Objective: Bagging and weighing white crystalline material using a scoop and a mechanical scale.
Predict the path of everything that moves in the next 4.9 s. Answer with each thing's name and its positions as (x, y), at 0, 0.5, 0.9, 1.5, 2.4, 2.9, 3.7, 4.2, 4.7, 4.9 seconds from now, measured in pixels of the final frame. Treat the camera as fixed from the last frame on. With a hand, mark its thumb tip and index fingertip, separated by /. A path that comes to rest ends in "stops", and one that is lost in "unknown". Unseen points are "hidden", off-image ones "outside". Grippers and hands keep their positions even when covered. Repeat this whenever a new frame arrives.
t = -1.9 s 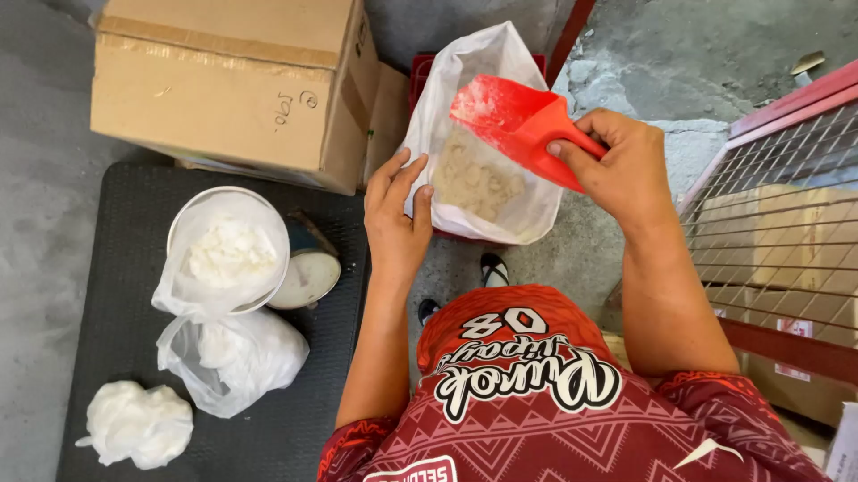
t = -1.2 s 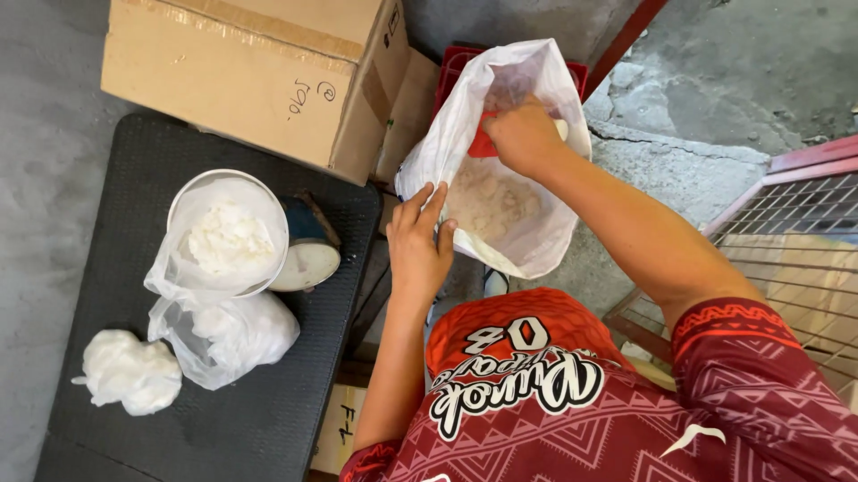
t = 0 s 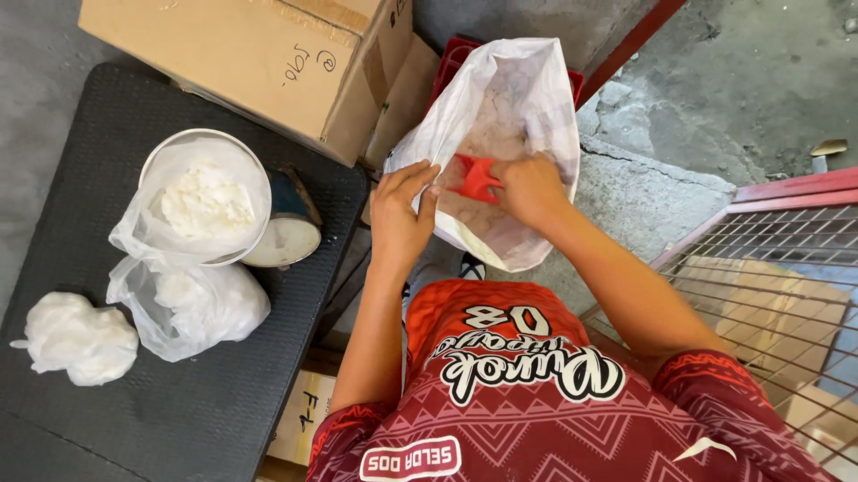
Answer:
red plastic scoop: (477, 179) (539, 194) (431, 191) (278, 199) (194, 186) (256, 191) (447, 134) (545, 140) (499, 165) (488, 177)
left hand: (435, 188)/(436, 167) (425, 172)/(424, 150) (329, 206)/(320, 186) (201, 272)/(185, 257) (201, 272)/(187, 250) (202, 268)/(183, 248) (365, 212)/(363, 184) (429, 201)/(434, 175) (462, 197)/(463, 167) (458, 206)/(458, 181)
right hand: (493, 192)/(499, 182) (570, 217)/(580, 201) (473, 209)/(486, 196) (313, 204)/(321, 186) (231, 183)/(243, 182) (289, 202)/(282, 180) (482, 159)/(495, 149) (572, 163)/(593, 154) (510, 177)/(522, 165) (501, 182)/(511, 170)

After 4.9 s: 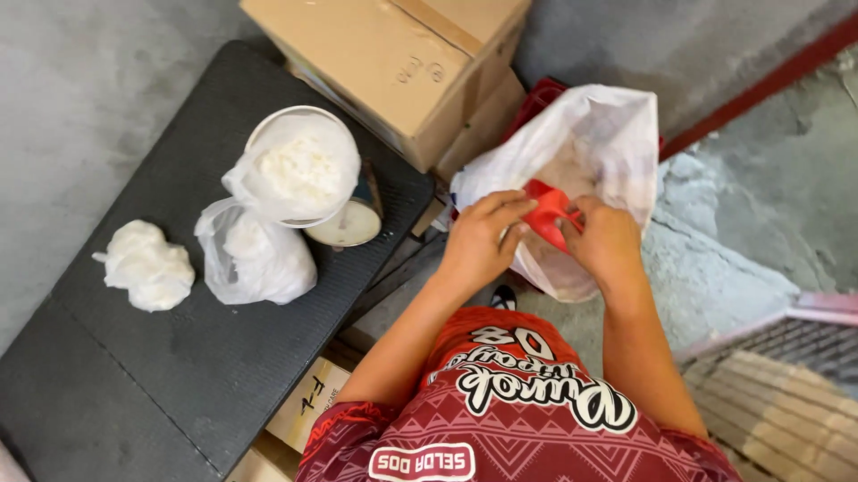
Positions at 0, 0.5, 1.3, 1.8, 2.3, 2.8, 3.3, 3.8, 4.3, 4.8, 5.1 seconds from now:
red plastic scoop: (550, 213) (480, 239) stops
thin plastic bag of white crystals: (299, 169) (299, 169) (249, 170) (267, 175) (261, 184) (293, 185) (248, 192) (256, 182) (271, 196) (276, 190) (263, 181)
left hand: (524, 229)/(531, 206) (274, 205)/(238, 180) (208, 211)/(139, 187) (218, 191)/(203, 168) (182, 173)/(219, 178) (227, 184)/(259, 186) (197, 169)/(216, 154) (232, 173)/(244, 155) (245, 184)/(246, 156) (258, 182)/(254, 184) (250, 178)/(248, 188)
right hand: (561, 221)/(573, 212) (386, 195)/(397, 179) (277, 116)/(276, 101) (290, 138)/(292, 125) (252, 118)/(237, 81) (280, 131)/(270, 113) (252, 196)/(233, 183) (248, 212)/(227, 192) (268, 186)/(267, 186) (275, 170)/(280, 171) (251, 193)/(254, 171)

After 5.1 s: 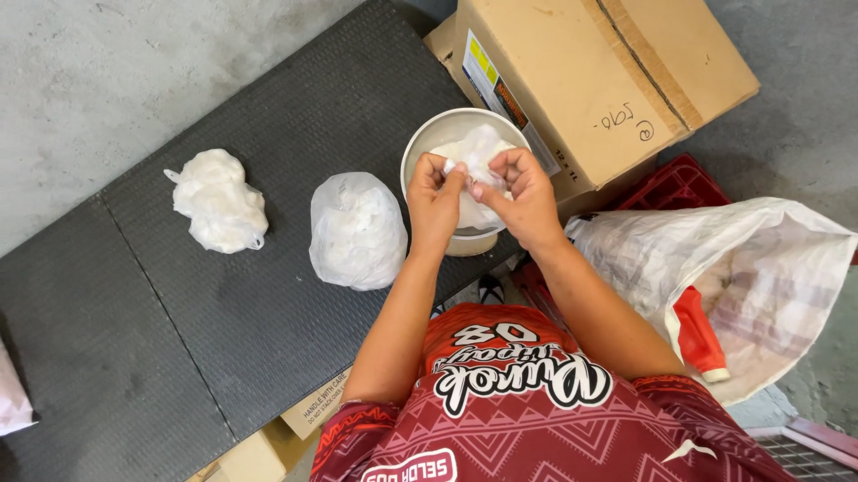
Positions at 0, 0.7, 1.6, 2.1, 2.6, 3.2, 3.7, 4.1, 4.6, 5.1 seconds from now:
thin plastic bag of white crystals: (473, 174) (473, 181) (468, 181) (467, 180) (471, 175) (466, 174) (459, 181) (458, 181) (462, 183) (453, 174)
left hand: (464, 166)/(456, 175) (467, 169)/(464, 179) (421, 144)/(423, 152) (464, 226)/(461, 142) (463, 209)/(465, 146) (461, 208)/(458, 145) (458, 153)/(449, 151) (435, 147)/(425, 145) (454, 210)/(450, 168) (437, 165)/(431, 159)
right hand: (476, 187)/(491, 168) (480, 193)/(481, 180) (514, 209)/(513, 204) (482, 217)/(469, 165) (486, 210)/(471, 162) (482, 211)/(468, 162) (475, 212)/(463, 200) (490, 218)/(474, 206) (491, 208)/(457, 161) (480, 157)/(457, 145)

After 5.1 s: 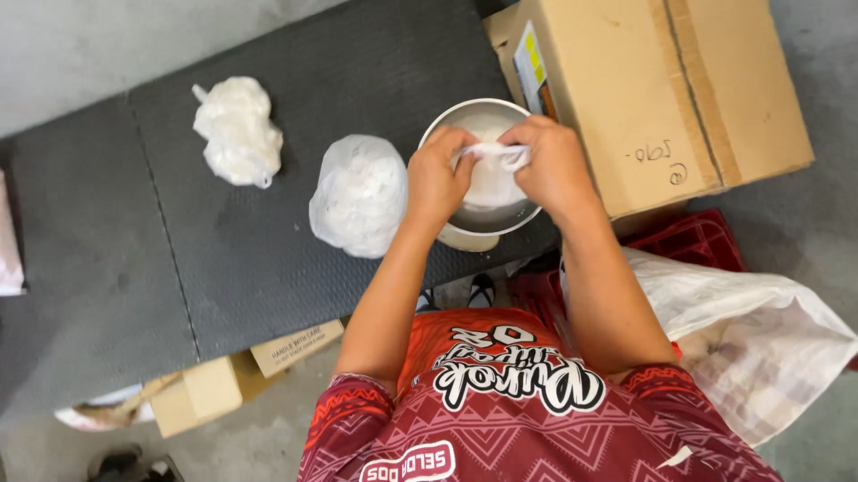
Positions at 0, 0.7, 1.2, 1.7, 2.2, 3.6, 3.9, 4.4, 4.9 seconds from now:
thin plastic bag of white crystals: (489, 171) (361, 230) (293, 235) (285, 189) (264, 181) (248, 196) stops
empty translucent plastic bag: hidden hidden hidden hidden hidden (327, 198) (326, 191) (285, 214) (336, 227)
left hand: (475, 157)/(472, 148) (317, 224)/(308, 216) (255, 228)/(249, 224) (260, 191)/(255, 188) (246, 185)/(244, 171) (305, 186)/(300, 188) (298, 200)/(297, 192) (268, 208)/(270, 195) (279, 219)/(279, 213)
right hand: (521, 161)/(502, 142) (359, 220)/(342, 206) (292, 224)/(276, 216) (287, 183)/(273, 178) (270, 199)/(256, 186) (362, 237)/(370, 190) (352, 218)/(370, 164) (337, 201)/(335, 184) (368, 243)/(373, 235)

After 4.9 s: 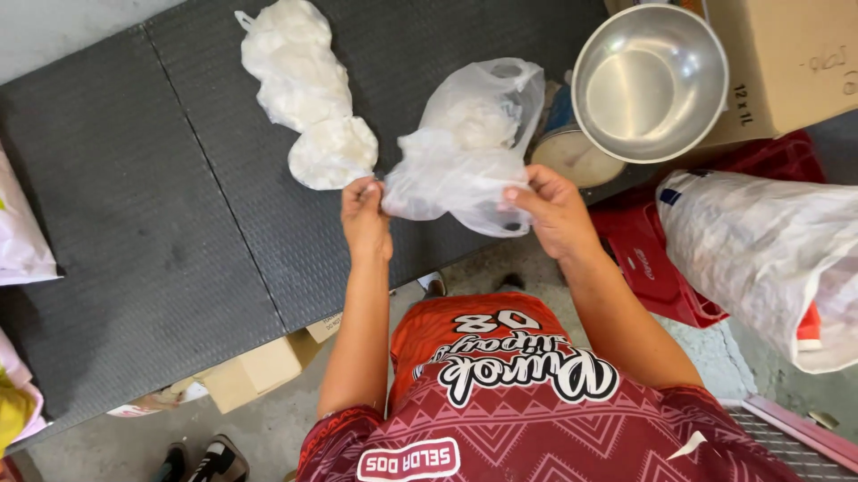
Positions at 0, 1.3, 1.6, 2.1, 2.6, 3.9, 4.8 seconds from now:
empty translucent plastic bag: (453, 182) (619, 268) (597, 270) (588, 297) (631, 255) (654, 111) (629, 104)
left hand: (374, 184)/(372, 177) (561, 262)/(570, 260) (527, 249)/(534, 246) (553, 255)/(554, 251) (569, 245)/(569, 242) (565, 139)/(605, 78) (574, 137)/(603, 87)
right hand: (510, 192)/(511, 183) (684, 283)/(683, 276) (677, 291)/(676, 272) (613, 303)/(611, 290) (713, 241)/(703, 224) (745, 130)/(747, 89) (643, 133)/(630, 124)

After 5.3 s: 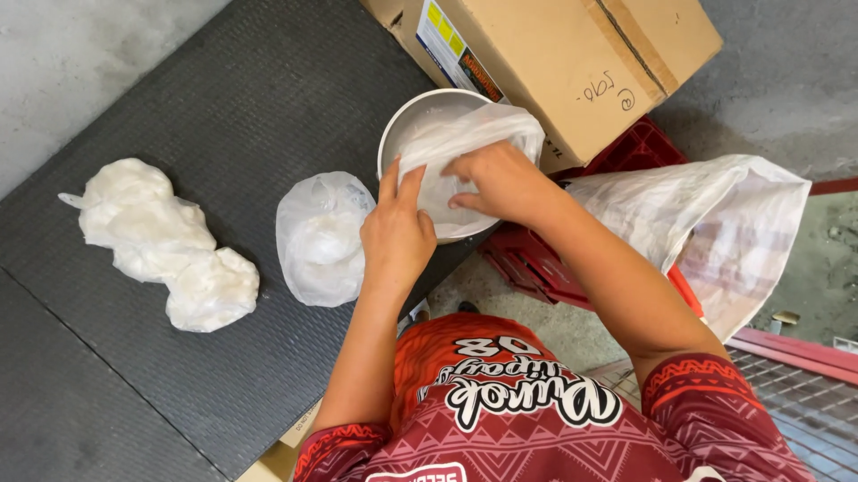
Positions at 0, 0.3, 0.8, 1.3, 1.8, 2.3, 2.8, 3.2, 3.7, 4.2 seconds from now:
red plastic scoop: (684, 291) (684, 291) (684, 291) (684, 291) (662, 275) (721, 260) (693, 243) (715, 220) (682, 252) (689, 244)
empty translucent plastic bag: (456, 150) (463, 153) (471, 168) stops
left hand: (419, 215)/(418, 168) (428, 210)/(419, 157) (448, 221)/(437, 186) (683, 283)/(706, 258) (701, 296)/(724, 274) (682, 294)/(686, 283) (681, 296)/(683, 288) (677, 292)/(673, 285) stops
right hand: (454, 210)/(447, 177) (453, 197)/(439, 174) (514, 235)/(496, 228) (699, 300)/(706, 289) (692, 312)/(695, 281) (751, 264)/(759, 260) (733, 253)/(731, 256) (707, 252)/(712, 250) (706, 275)/(706, 274) (719, 262)/(706, 247)

